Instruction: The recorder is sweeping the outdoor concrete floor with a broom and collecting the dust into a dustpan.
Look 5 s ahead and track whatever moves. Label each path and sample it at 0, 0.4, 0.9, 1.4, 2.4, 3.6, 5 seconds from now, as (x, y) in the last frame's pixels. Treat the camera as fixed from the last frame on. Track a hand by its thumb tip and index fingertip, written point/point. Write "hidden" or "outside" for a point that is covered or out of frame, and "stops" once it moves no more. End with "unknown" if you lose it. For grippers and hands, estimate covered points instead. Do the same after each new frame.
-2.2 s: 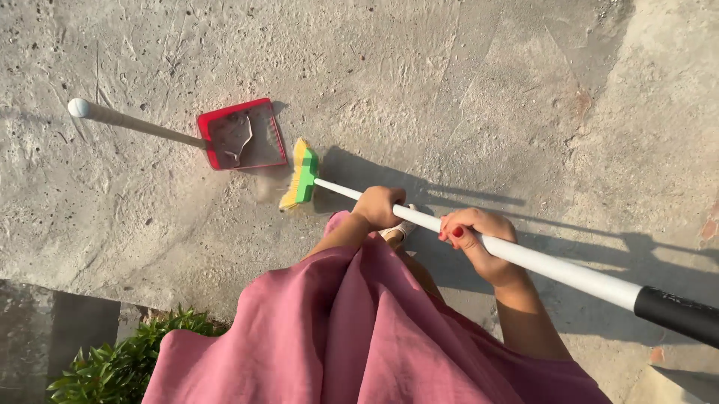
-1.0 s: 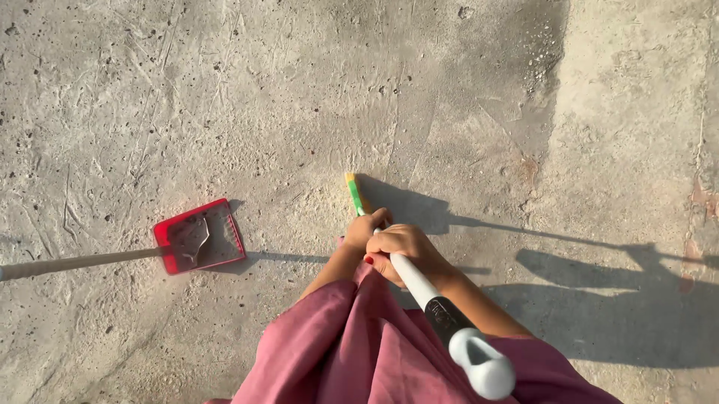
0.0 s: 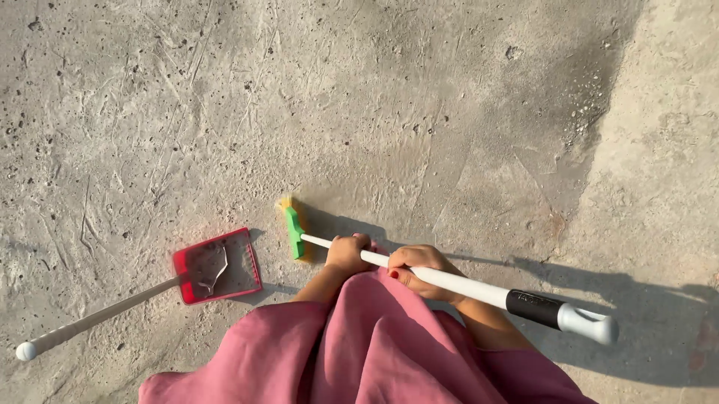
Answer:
broom with white handle and green-yellow head: (373, 258) (464, 217) (375, 233) (562, 188) (558, 140) (579, 68) (574, 13)
left hand: (375, 257)/(366, 251) (468, 213)/(459, 208) (368, 233)/(359, 232) (556, 203)/(552, 191) (554, 161)/(537, 155) (551, 102)/(543, 99) (549, 49)/(531, 53)
right hand: (394, 270)/(398, 268) (484, 241)/(494, 239) (411, 243)/(411, 239) (570, 205)/(575, 198) (578, 139)/(586, 132) (683, 16)/(673, 29) outside

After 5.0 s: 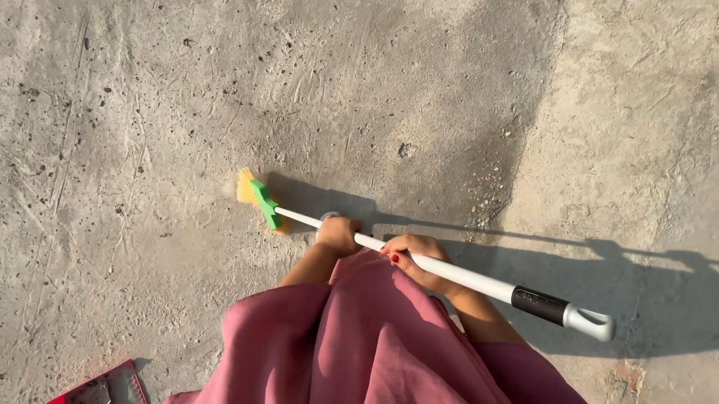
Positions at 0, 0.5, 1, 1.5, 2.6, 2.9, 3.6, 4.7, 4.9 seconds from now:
broom with white handle and green-yellow head: (366, 241) (422, 176) (432, 141) (379, 138) (499, 38) (533, 1) outside outside outside
left hand: (374, 240)/(359, 238) (440, 186)/(427, 178) (437, 164)/(432, 158) (384, 153)/(376, 151) (478, 74)/(471, 71) (541, 32)/(528, 27) outside outside outside
right hand: (393, 257)/(392, 253) (407, 195)/(410, 188) (483, 115)/(478, 122) (403, 119)/(405, 118) outside outside outside outside outside

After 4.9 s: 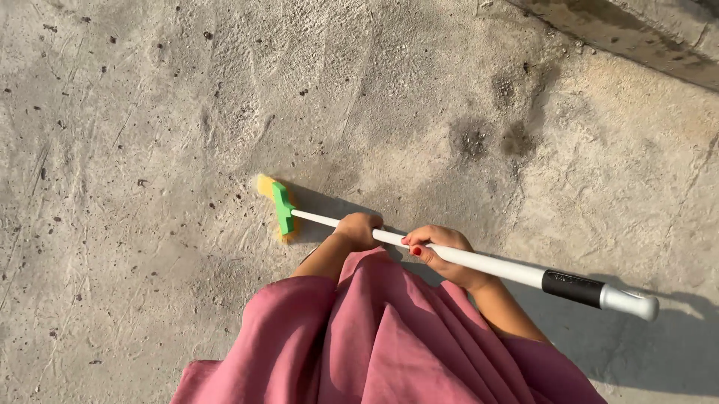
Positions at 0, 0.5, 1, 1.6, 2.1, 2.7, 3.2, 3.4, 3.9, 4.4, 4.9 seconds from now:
broom with white handle and green-yellow head: (385, 237) (464, 191) (415, 178) (325, 173) (444, 126) (508, 58) (448, 59) (468, 34) outside outside outside
left hand: (381, 240)/(383, 232) (476, 201)/(467, 186) (419, 191)/(417, 182) (336, 183)/(330, 178) (465, 140)/(451, 131) (500, 93)/(492, 89) (437, 86)/(431, 86) (457, 64)/(446, 67) (509, 23)/(500, 18) outside (429, 6)/(422, 7)
right hand: (412, 251)/(411, 244) (452, 217)/(459, 209) (472, 169)/(465, 176) (334, 160)/(338, 159) (424, 140)/(432, 135) outside/(611, 3) (479, 25)/(482, 24) outside outside outside outside

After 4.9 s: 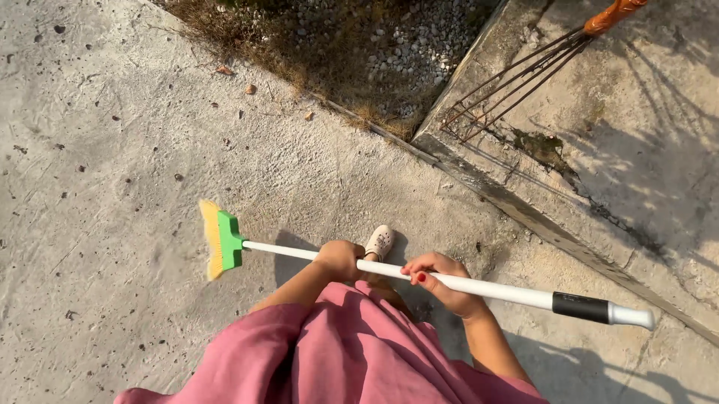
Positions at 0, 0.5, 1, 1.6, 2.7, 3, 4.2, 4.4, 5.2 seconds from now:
broom with white handle and green-yellow head: (373, 267) (463, 197) (446, 134) (340, 116) (311, 13) outside outside outside outside
left hand: (362, 271)/(359, 262) (464, 205)/(456, 201) (444, 147)/(431, 142) (350, 144)/(342, 142) (325, 53)/(314, 50) (310, 8)/(295, 11) outside outside outside
right hand: (418, 276)/(415, 274) (480, 207)/(486, 205) (516, 109)/(505, 115) (364, 85)/(364, 86) outside outside outside outside outside

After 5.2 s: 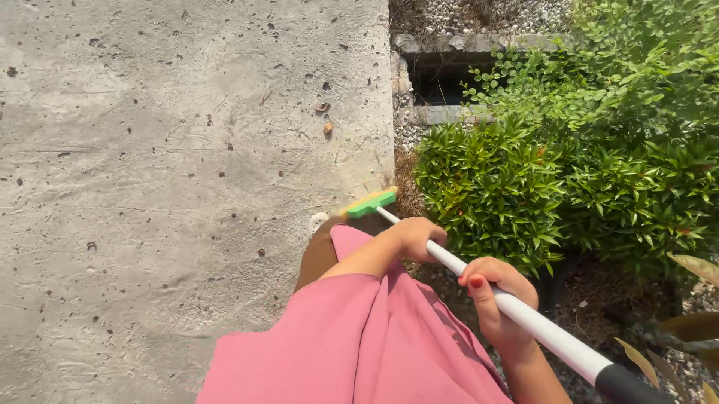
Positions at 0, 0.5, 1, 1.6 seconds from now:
broom with white handle and green-yellow head: (442, 255) (422, 165) (337, 122) (271, 169)
left hand: (437, 262)/(435, 250) (426, 188)/(418, 174) (342, 136)/(333, 124) (291, 184)/(285, 187)
right hand: (470, 277)/(469, 285) (481, 183)/(477, 189) (354, 155)/(364, 158) (245, 122)/(266, 123)

